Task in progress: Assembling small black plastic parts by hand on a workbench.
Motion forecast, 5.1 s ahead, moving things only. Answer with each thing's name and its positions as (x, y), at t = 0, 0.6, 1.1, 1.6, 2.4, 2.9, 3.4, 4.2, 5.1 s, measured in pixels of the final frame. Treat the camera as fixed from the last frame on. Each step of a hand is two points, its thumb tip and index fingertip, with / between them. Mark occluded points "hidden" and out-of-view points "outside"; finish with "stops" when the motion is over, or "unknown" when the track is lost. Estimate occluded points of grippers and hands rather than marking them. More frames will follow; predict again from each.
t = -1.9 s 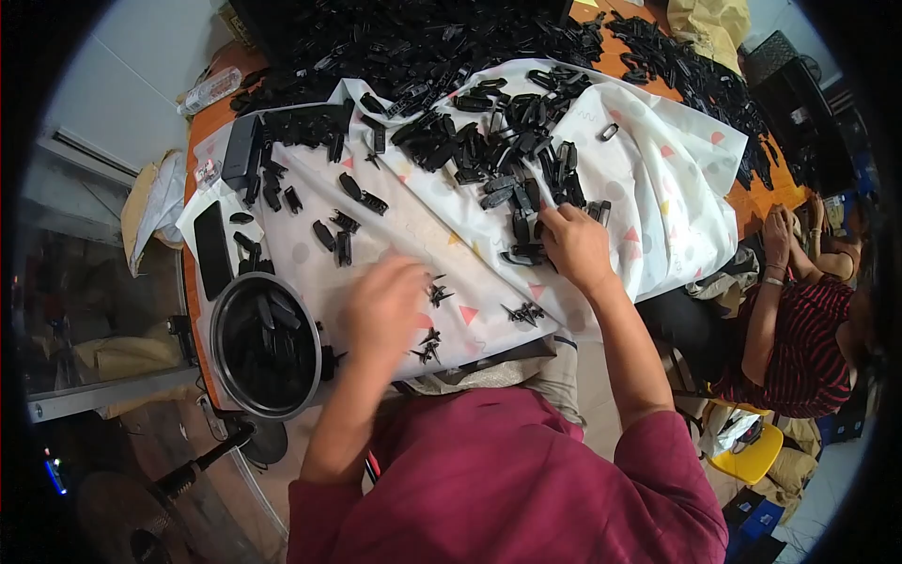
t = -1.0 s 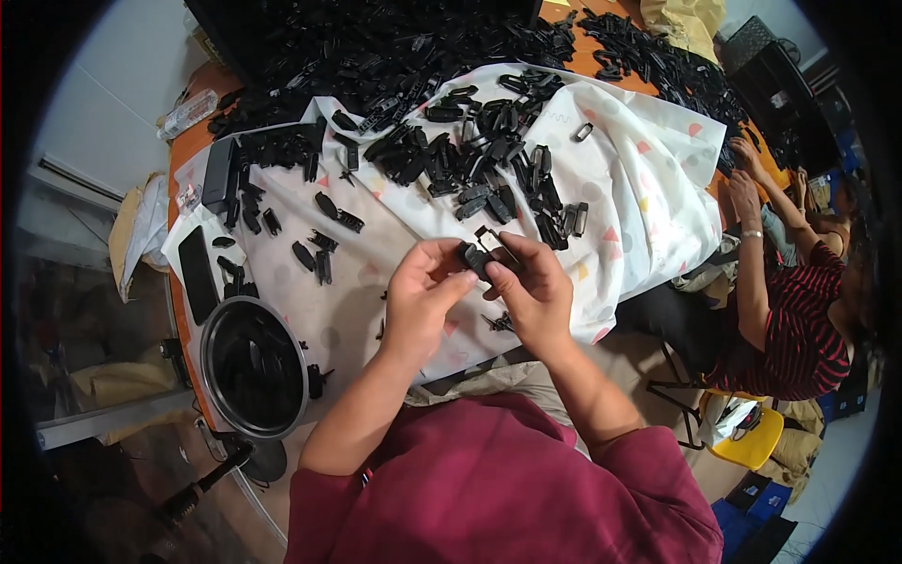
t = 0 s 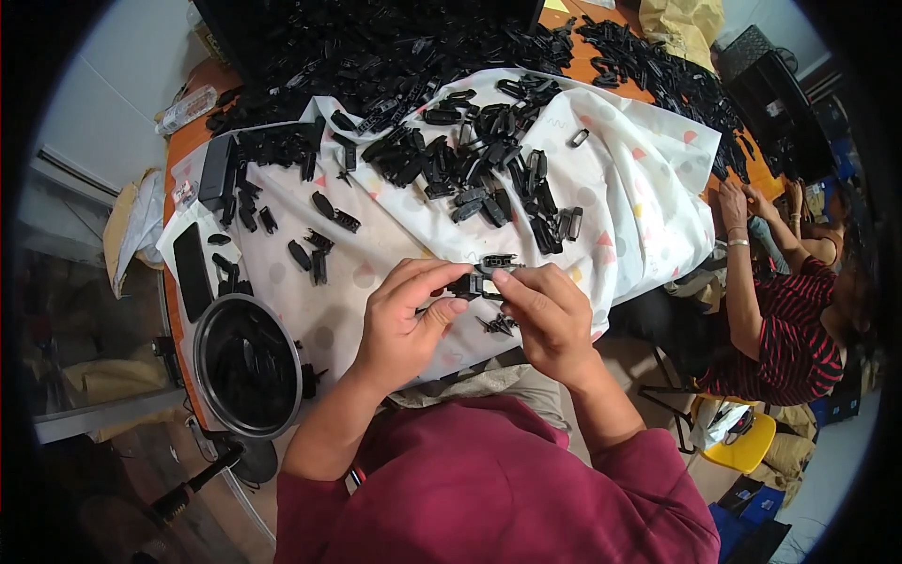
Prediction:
black hinged plastic cover: (464, 286) (469, 307) hidden hidden hidden hidden hidden hidden hidden
black slotted plastic frame: (490, 286) (476, 312) hidden hidden hidden hidden hidden hidden hidden
black slotted plastic frame: (498, 261) (498, 261) (499, 275) (574, 267) (516, 260) (505, 280) (500, 284) (506, 268) hidden
black hinged plastic cover: hidden hidden hidden hidden (467, 263) (464, 281) (487, 279) (499, 262) hidden
left hand: (463, 300)/(463, 267) (453, 305)/(462, 284) (492, 258)/(494, 240) (504, 275)/(518, 265) (504, 278)/(472, 252) (494, 300)/(486, 266) (480, 281)/(482, 262) (477, 246)/(488, 242) (492, 248)/(495, 227)
right hand: (512, 300)/(502, 269) (472, 318)/(478, 302) (500, 292)/(503, 275) (569, 268)/(577, 248) (538, 261)/(523, 246) (526, 276)/(520, 277) (493, 288)/(497, 277) (509, 278)/(509, 262) (518, 237)/(520, 219)

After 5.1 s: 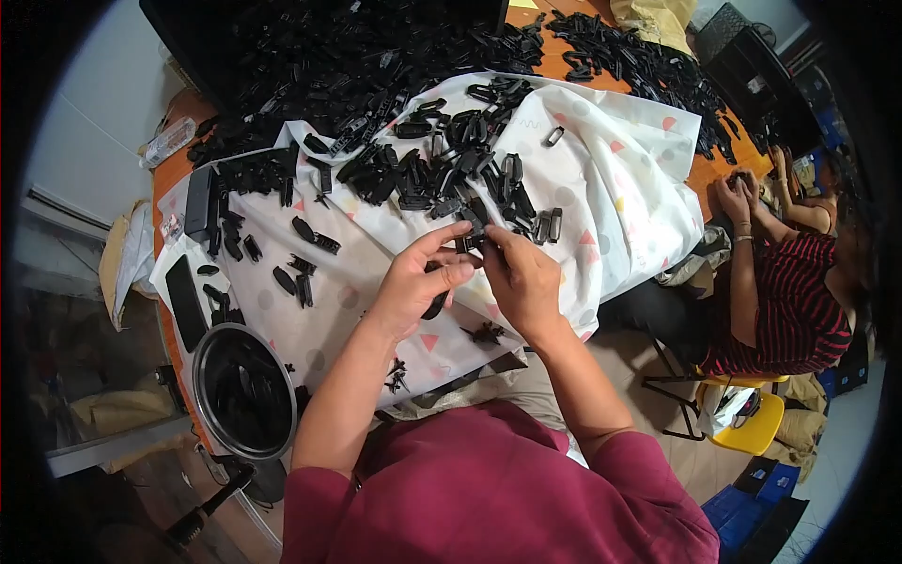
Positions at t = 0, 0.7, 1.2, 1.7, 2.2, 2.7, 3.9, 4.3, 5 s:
black hinged plastic cover: (454, 251) (444, 274) (441, 286) (410, 328) hidden hidden hidden hidden hidden
black slotted plastic frame: (481, 240) (490, 267) (474, 286) (420, 334) hidden hidden hidden hidden hidden
black hinged plastic cover: (327, 244) (327, 244) (327, 244) (327, 244) (327, 244) hidden (425, 302) (433, 297) hidden
black slotted plastic frame: hidden hidden hidden hidden hidden (520, 241) (462, 294) (459, 298) hidden
left hand: (466, 262)/(468, 239) (467, 285)/(460, 259) (464, 297)/(459, 269) (385, 331)/(391, 311) (304, 309)/(285, 284) (318, 254)/(328, 239) (438, 310)/(434, 273) (442, 307)/(440, 276) (335, 224)/(344, 218)
right hand: (492, 247)/(492, 229) (494, 287)/(489, 256) (485, 304)/(476, 276) (443, 346)/(439, 312) (500, 285)/(499, 271) (521, 253)/(526, 243) (481, 308)/(466, 280) (477, 315)/(464, 287) (478, 277)/(483, 259)

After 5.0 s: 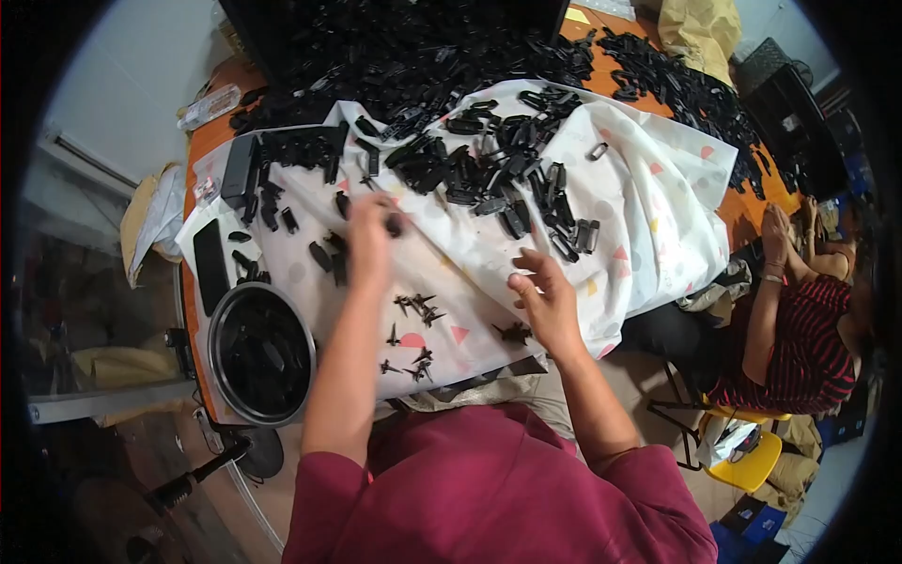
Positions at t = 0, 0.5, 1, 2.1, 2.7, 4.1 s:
black hinged plastic cover: (342, 204) (443, 236) (463, 286) hidden hidden hidden
black slotted plastic frame: (564, 247) (572, 239) (507, 285) hidden hidden hidden
black hinged plastic cover: hidden hidden hidden (499, 217) (513, 263) (513, 285)
black slotted plastic frame: hidden hidden hidden (562, 232) (542, 243) (519, 292)
left hand: (379, 209)/(387, 204) (459, 246)/(447, 225) (491, 300)/(483, 265) (511, 230)/(499, 233) (503, 263)/(518, 242) (494, 272)/(511, 267)
right hand: (514, 278)/(520, 261) (566, 251)/(573, 244) (522, 281)/(510, 277) (559, 240)/(565, 234) (553, 238)/(552, 214) (515, 298)/(524, 292)

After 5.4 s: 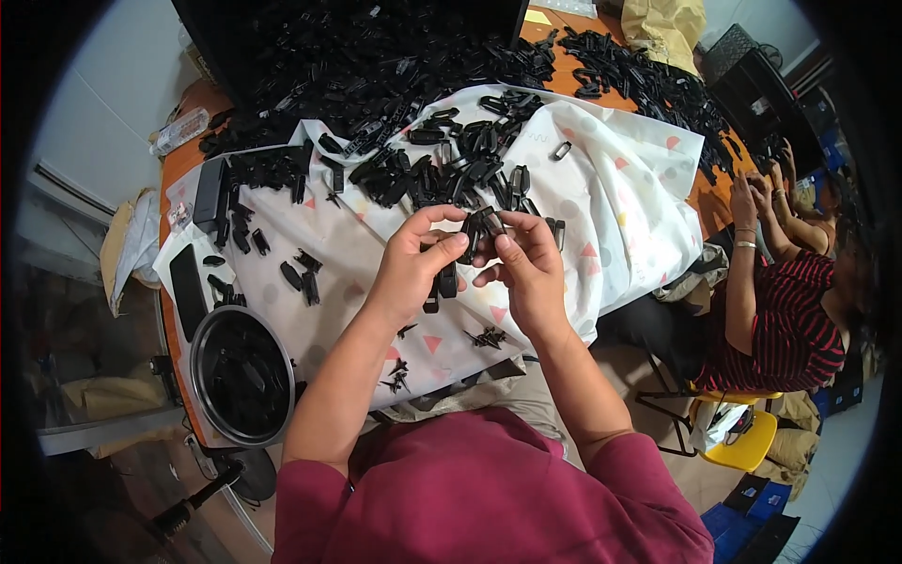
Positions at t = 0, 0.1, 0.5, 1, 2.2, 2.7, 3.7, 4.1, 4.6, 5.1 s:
black hinged plastic cover: (469, 233) (464, 235) (445, 267) (446, 290) (301, 322) hidden hidden hidden hidden hidden
black slotted plastic frame: (490, 228) (488, 229) (489, 242) (480, 288) hidden hidden hidden hidden hidden hidden
black hinged plastic cover: (309, 261) (309, 261) (309, 261) (309, 261) (309, 261) (308, 264) (433, 287) (444, 303) (455, 304) hidden
black slotted plastic frame: hidden hidden hidden hidden hidden hidden (474, 278) (466, 303) (464, 311) hidden
left hand: (463, 236)/(461, 218) (459, 238)/(458, 221) (461, 281)/(471, 250) (472, 304)/(460, 278) (292, 336)/(289, 320) (289, 280)/(290, 259) (441, 308)/(436, 274) (437, 309)/(439, 282) (432, 302)/(444, 288) (307, 293)/(297, 288)
right hand: (500, 238)/(498, 219) (498, 241)/(496, 223) (507, 246)/(496, 237) (495, 288)/(492, 286) (471, 321)/(469, 297) (497, 295)/(494, 288) (472, 295)/(472, 267) (480, 316)/(468, 290) (454, 322)/(458, 304) (517, 201)/(522, 177)

